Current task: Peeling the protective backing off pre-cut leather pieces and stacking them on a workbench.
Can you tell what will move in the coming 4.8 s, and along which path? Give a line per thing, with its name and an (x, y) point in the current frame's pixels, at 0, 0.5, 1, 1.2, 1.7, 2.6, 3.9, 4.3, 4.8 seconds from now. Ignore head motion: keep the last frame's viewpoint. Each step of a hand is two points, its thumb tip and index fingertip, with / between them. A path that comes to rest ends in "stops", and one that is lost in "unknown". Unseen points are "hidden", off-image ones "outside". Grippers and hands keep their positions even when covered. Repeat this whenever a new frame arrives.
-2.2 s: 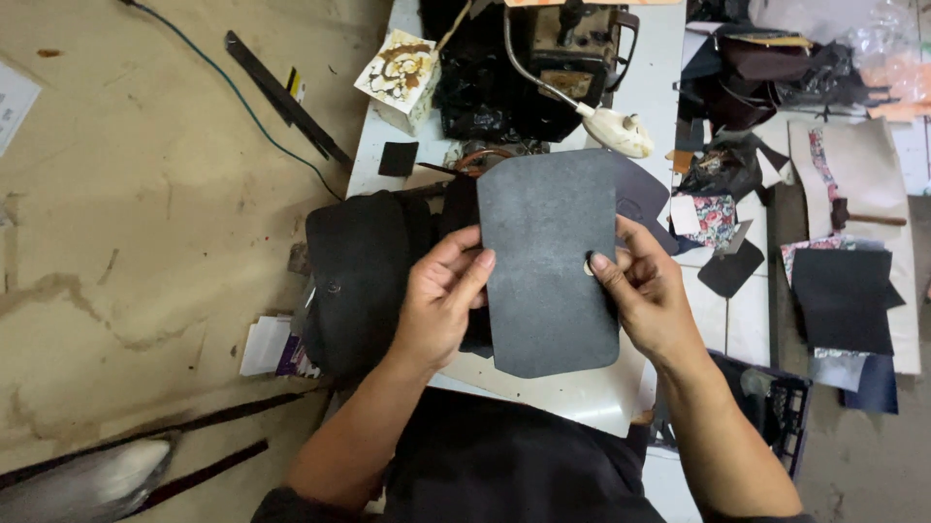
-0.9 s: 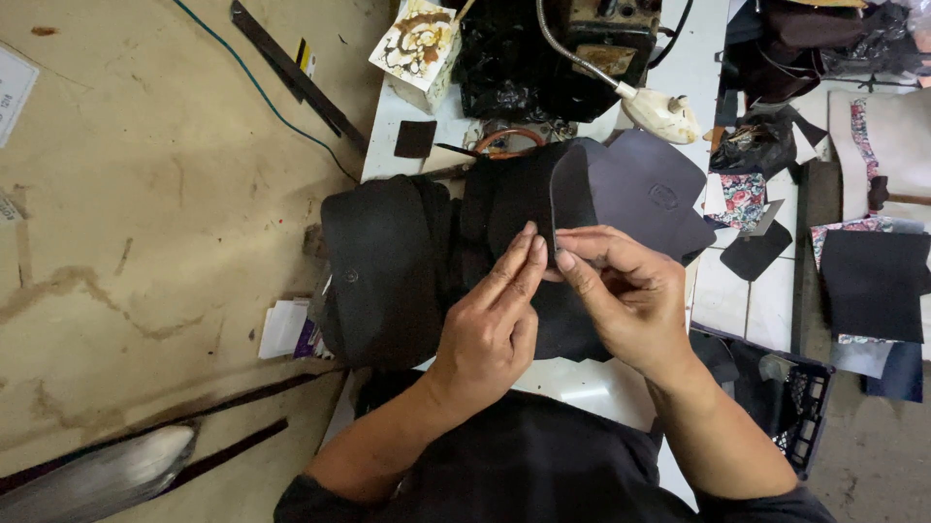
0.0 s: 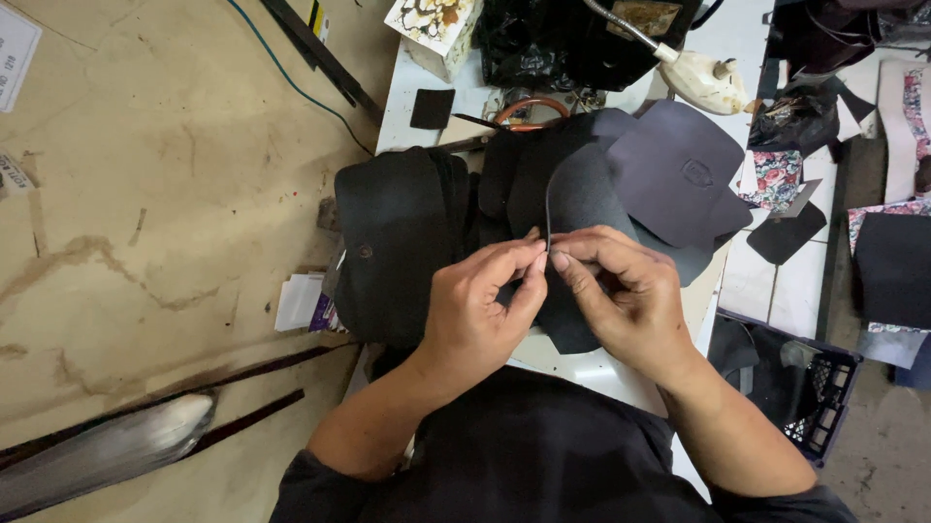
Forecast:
dark grey leather piece with metal snap: (585, 244) (590, 244) (589, 245) (589, 247) (593, 252) (562, 211) (594, 198) (588, 202) (582, 200)
left hand: (544, 264)/(548, 244) (542, 264)/(546, 249) (542, 263)/(541, 251) (535, 263)/(540, 255) (536, 256)/(545, 254) (501, 173)/(496, 152) (576, 293)/(582, 276) (566, 295)/(570, 278) (557, 295)/(556, 284)
right hand: (556, 255)/(545, 253) (554, 259)/(546, 259) (553, 258)/(545, 256) (553, 260)/(545, 258) (555, 258)/(552, 248) (597, 302)/(578, 265) (583, 289)/(583, 282) (577, 294)/(572, 285) (561, 293)/(555, 291)

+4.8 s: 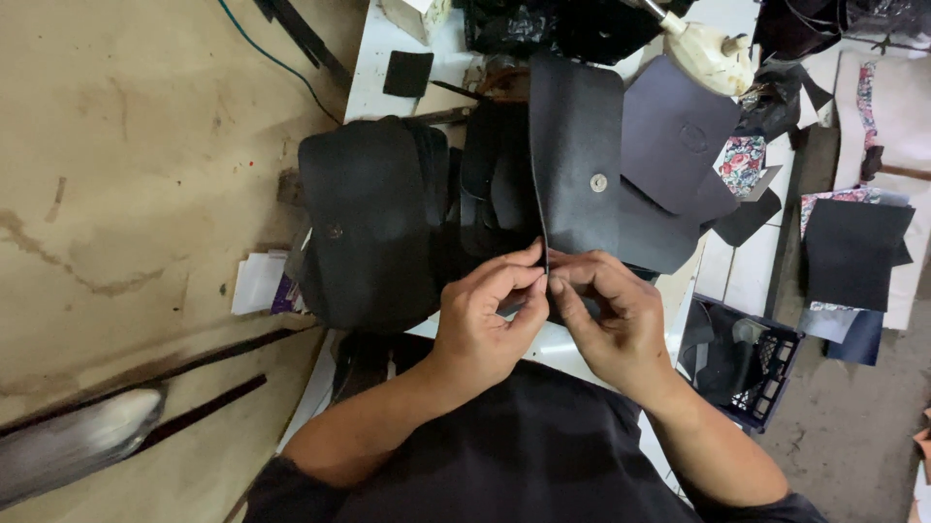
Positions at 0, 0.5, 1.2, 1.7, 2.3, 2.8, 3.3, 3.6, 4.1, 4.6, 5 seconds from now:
dark grey leather piece with metal snap: (577, 182) (578, 175) (576, 179) (587, 177) (587, 177) (596, 176) (592, 178) (594, 180) (602, 181) (603, 179) (585, 176)
left hand: (546, 283)/(545, 271) (538, 280)/(540, 271) (540, 280)/(543, 271) (544, 285)/(547, 278) (545, 282)/(547, 273) (543, 280)/(546, 271) (543, 275)/(545, 268) (547, 276)/(545, 263) (538, 274)/(542, 263) (540, 278)/(544, 269) (524, 285)/(524, 269)

